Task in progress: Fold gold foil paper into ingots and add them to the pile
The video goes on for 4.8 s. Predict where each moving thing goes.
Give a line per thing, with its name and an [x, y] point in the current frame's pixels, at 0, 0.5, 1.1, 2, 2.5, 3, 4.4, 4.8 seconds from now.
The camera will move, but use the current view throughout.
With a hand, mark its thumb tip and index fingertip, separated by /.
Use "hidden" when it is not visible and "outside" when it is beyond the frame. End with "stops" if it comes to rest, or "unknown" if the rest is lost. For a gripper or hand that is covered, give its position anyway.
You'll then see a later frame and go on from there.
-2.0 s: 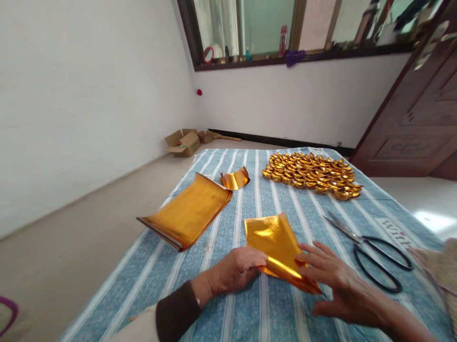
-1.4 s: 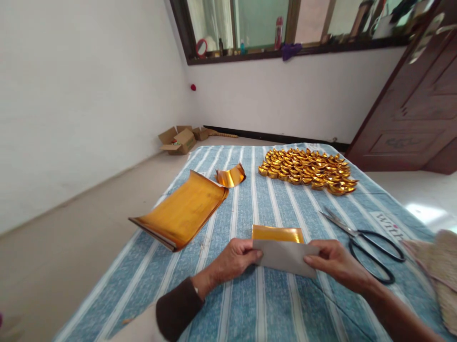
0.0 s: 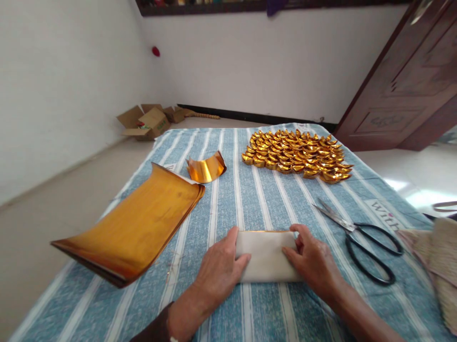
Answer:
gold foil sheet with white back: [267, 256] [267, 255] [271, 255] [271, 255] [270, 253] [271, 256] [271, 261] [268, 234]
left hand: [244, 254]/[239, 232] [243, 254]/[240, 228] [249, 255]/[258, 253] [262, 264]/[259, 252] [264, 276]/[261, 247] [255, 289]/[260, 245] [256, 251]/[253, 242] [256, 222]/[251, 220]
right hand: [288, 247]/[288, 232] [288, 245]/[287, 235] [287, 244]/[286, 239] [284, 251]/[284, 261] [270, 270]/[281, 258] [289, 275]/[284, 248] [345, 237]/[347, 238] [350, 237]/[352, 244]

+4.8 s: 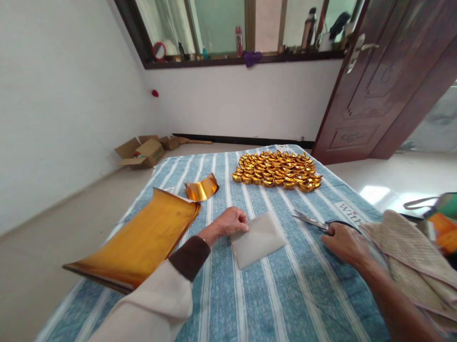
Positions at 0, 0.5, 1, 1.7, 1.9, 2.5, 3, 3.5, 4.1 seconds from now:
gold foil sheet with white back: [258, 240] [258, 231] [258, 229] [257, 224] stops
black-handled scissors: [326, 228] [306, 218] [309, 220] [300, 222] stops
left hand: [247, 231]/[243, 230] [250, 221]/[245, 221] [250, 221]/[246, 220] [246, 216]/[244, 218] [246, 214]/[250, 211] [271, 233]/[277, 227] [271, 233]/[279, 226] [271, 235]/[276, 222] [272, 231]/[276, 222]
right hand: [326, 236]/[329, 242] [318, 229]/[316, 227] [322, 231]/[319, 228] [312, 231]/[309, 230] [312, 231]/[309, 232] [305, 230]/[306, 233] [301, 229]/[307, 235] [301, 228]/[307, 236] [302, 231]/[310, 238]

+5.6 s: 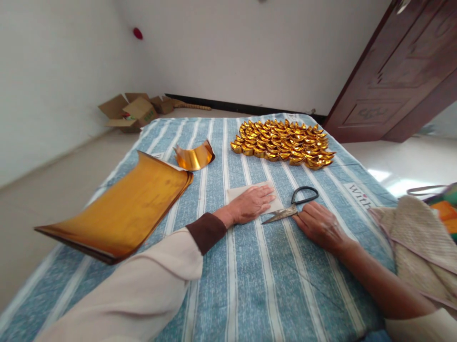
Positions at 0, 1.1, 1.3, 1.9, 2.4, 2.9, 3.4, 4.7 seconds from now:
black-handled scissors: [294, 209] [290, 213] [289, 213] [286, 215] [281, 217] [278, 218] [270, 218] [383, 203]
left hand: [270, 207]/[275, 199] [265, 207]/[275, 201] [265, 208]/[276, 200] [265, 207]/[275, 199] [266, 208]/[276, 200] [266, 208]/[276, 200] [265, 208]/[276, 200] [263, 204]/[265, 199]
right hand: [294, 216]/[303, 225] [292, 220]/[300, 231] [291, 220]/[300, 231] [288, 223]/[296, 233] [282, 224]/[290, 234] [278, 225]/[286, 235] [273, 225]/[281, 235] [372, 202]/[375, 211]

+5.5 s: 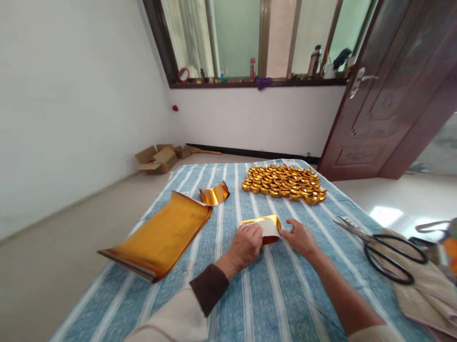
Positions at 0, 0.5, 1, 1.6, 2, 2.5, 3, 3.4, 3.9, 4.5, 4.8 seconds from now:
gold foil sheet with white back: [264, 228] [260, 234] [261, 235] [261, 230] [260, 235] [263, 242] [260, 240] [265, 258] [262, 251] [258, 245] [259, 243]
left hand: [260, 237]/[264, 236] [219, 192]/[215, 190] unknown
right hand: [283, 230]/[285, 223] [284, 231]/[276, 222] [284, 230]/[278, 224] [282, 230]/[275, 222] [280, 242]/[271, 240] [290, 265]/[275, 252] [279, 246]/[289, 256] [282, 238]/[296, 251] [277, 236]/[285, 246] [281, 246]/[269, 241] [282, 245]/[276, 247]

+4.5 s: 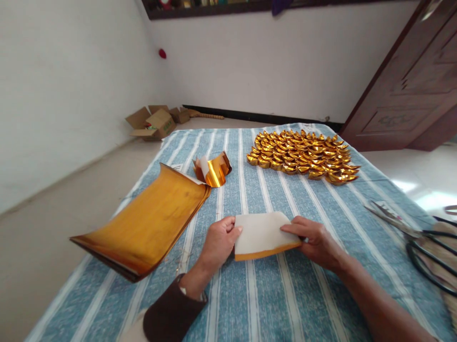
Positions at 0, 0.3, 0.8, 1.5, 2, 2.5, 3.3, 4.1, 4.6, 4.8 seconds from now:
gold foil sheet with white back: [265, 236] [266, 234] [269, 226] stops
left hand: [243, 228]/[245, 226] [245, 234]/[246, 216] [255, 240]/[262, 234] [274, 266]/[279, 248] [276, 272]/[278, 243] [276, 271]/[278, 240] unknown
right hand: [294, 238]/[279, 231] [295, 236]/[286, 237] [289, 234]/[286, 238] [283, 227]/[288, 229] [282, 225]/[286, 221] [281, 224]/[285, 218] [281, 224]/[285, 217] [282, 223]/[284, 219] [281, 227]/[276, 228] [277, 230]/[276, 237]

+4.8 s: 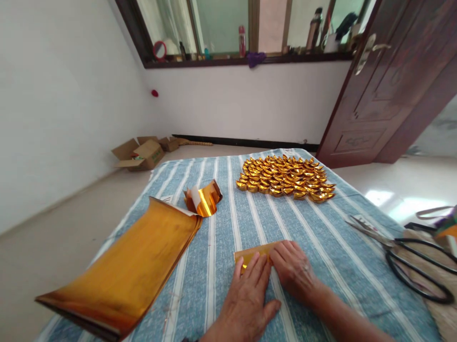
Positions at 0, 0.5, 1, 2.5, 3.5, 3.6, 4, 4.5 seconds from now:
gold foil sheet with white back: [261, 254] [261, 255] [262, 255] [256, 260] [258, 260] [258, 258] [276, 254] [276, 257]
left hand: [270, 301]/[275, 263] [270, 300]/[273, 264] [278, 305]/[273, 266] [239, 302]/[246, 279] [246, 275]/[251, 272] [246, 273]/[249, 273] [267, 283]/[265, 289] [261, 276]/[260, 283]
right hand: [273, 256]/[272, 265] [273, 256]/[270, 257] [287, 254]/[280, 254] [274, 260]/[264, 260] [268, 265]/[266, 268] [270, 264]/[266, 267] [270, 276]/[271, 286] [270, 276]/[273, 286]

